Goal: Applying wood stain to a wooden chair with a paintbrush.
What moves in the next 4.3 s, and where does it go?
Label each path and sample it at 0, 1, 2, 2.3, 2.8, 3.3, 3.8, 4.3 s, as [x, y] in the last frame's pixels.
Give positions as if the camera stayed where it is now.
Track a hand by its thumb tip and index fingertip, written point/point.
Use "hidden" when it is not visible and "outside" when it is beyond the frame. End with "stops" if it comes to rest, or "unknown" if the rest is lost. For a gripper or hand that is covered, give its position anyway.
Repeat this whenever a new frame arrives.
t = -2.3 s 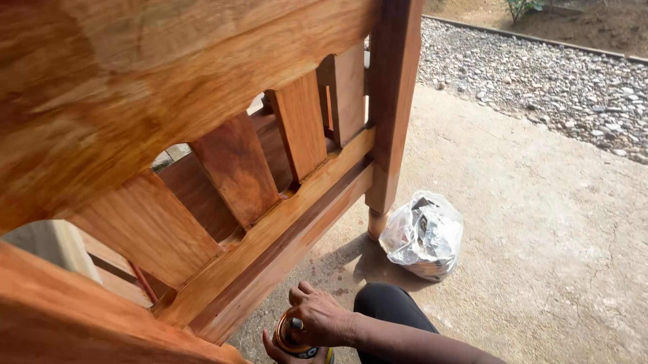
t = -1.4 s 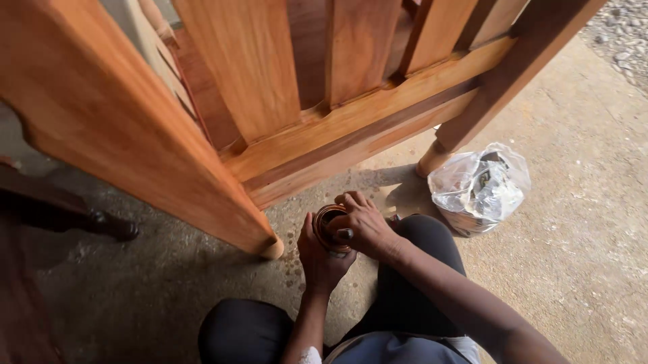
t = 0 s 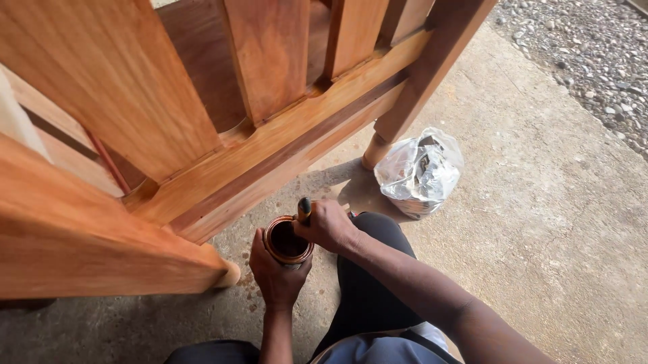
yellow and green can of wood stain: [289, 243] [280, 240] [252, 260] [254, 268] [272, 266] [277, 269] [232, 282] [222, 291]
paintbrush with yellow, black-tipped handle: [303, 216] [308, 208] [353, 215] [354, 246] [294, 252] [376, 174] [330, 192] [345, 187]
left hand: [310, 253]/[257, 231] [304, 250]/[249, 230] [290, 270]/[210, 281] [297, 282]/[205, 292] [301, 280]/[229, 255] [304, 296]/[236, 238] [190, 270]/[200, 257] [179, 270]/[201, 263]
right hand: [297, 223]/[310, 223] [300, 213]/[308, 213] [333, 224]/[334, 217] [320, 256]/[317, 231] [296, 267]/[292, 255] [371, 174]/[366, 174] [318, 182]/[330, 182] [331, 174]/[341, 170]

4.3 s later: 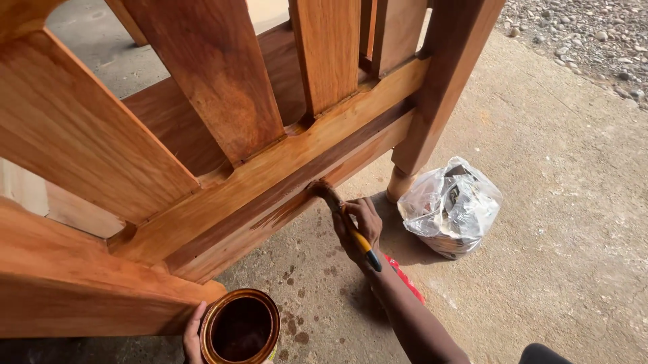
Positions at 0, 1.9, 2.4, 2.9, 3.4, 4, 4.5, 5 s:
yellow and green can of wood stain: [241, 330] hidden outside outside outside outside outside [192, 360]
paintbrush with yellow, black-tipped handle: [349, 224] [284, 287] [255, 319] [254, 323] [279, 284] [214, 337] [247, 311] [314, 247]
right hand: [335, 211]/[343, 207] [271, 278]/[282, 264] [239, 319]/[241, 306] [241, 312]/[248, 300] [261, 298]/[266, 284] outside/[188, 353] [227, 344]/[242, 325] [293, 270]/[300, 263]

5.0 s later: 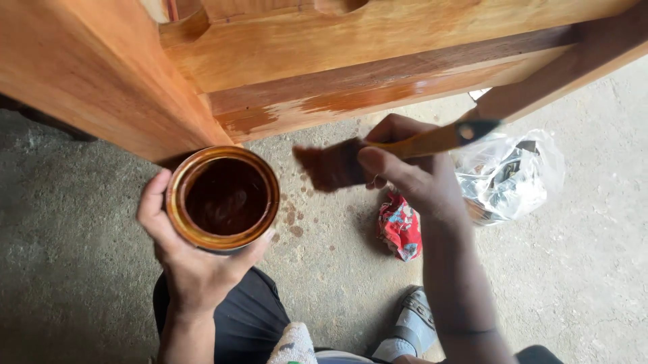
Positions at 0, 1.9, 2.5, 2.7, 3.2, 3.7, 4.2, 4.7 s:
yellow and green can of wood stain: [223, 200] [142, 214] [141, 206] [138, 210] [141, 214] [129, 206] stops
paintbrush with yellow, black-tipped handle: [390, 152] [317, 188] [295, 189] [288, 200] [292, 191] [298, 185] [340, 191] [349, 168]
left hand: [272, 230]/[167, 182] [160, 213]/[54, 196] [167, 216]/[59, 194] [165, 216]/[52, 191] [169, 220]/[64, 197] [160, 216]/[51, 193] [157, 217]/[47, 196] [156, 211]/[47, 192]
right hand: [358, 164]/[362, 162] [305, 183]/[317, 177] [285, 188]/[294, 177] [273, 194]/[281, 186] [276, 188]/[288, 182] [279, 183]/[291, 170] [329, 169]/[343, 166] [325, 157]/[331, 158]

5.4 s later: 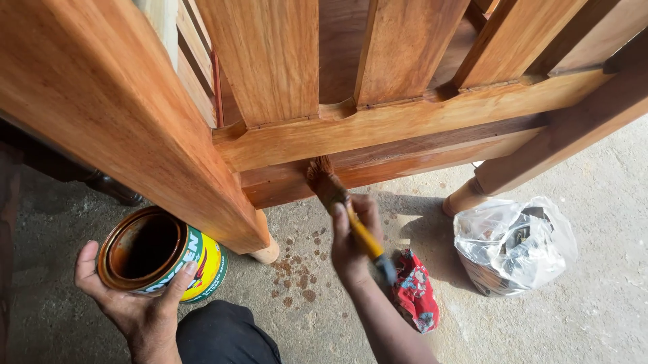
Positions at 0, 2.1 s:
yellow and green can of wood stain: [162, 256] [317, 256]
paintbrush with yellow, black-tipped handle: [352, 220] [454, 197]
left hand: [188, 265]/[99, 250] [328, 275]/[287, 230]
right hand: [337, 205]/[346, 207] [452, 182]/[459, 188]

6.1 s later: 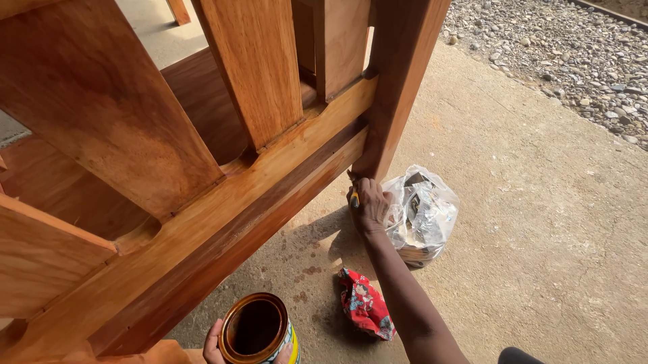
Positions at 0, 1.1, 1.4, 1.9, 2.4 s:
yellow and green can of wood stain: [259, 332] [257, 345] [262, 346] [257, 342] [261, 339]
paintbrush with yellow, black-tipped handle: [353, 192] [279, 320] [275, 314] [295, 333] [284, 294]
left hand: [283, 344]/[228, 318] [292, 354]/[216, 330] [298, 360]/[230, 326] [298, 346]/[234, 323] [299, 346]/[239, 319]
right hand: [354, 186]/[360, 188] [266, 346]/[264, 332] [282, 331]/[270, 314] [299, 358]/[284, 344] [275, 309]/[287, 300]

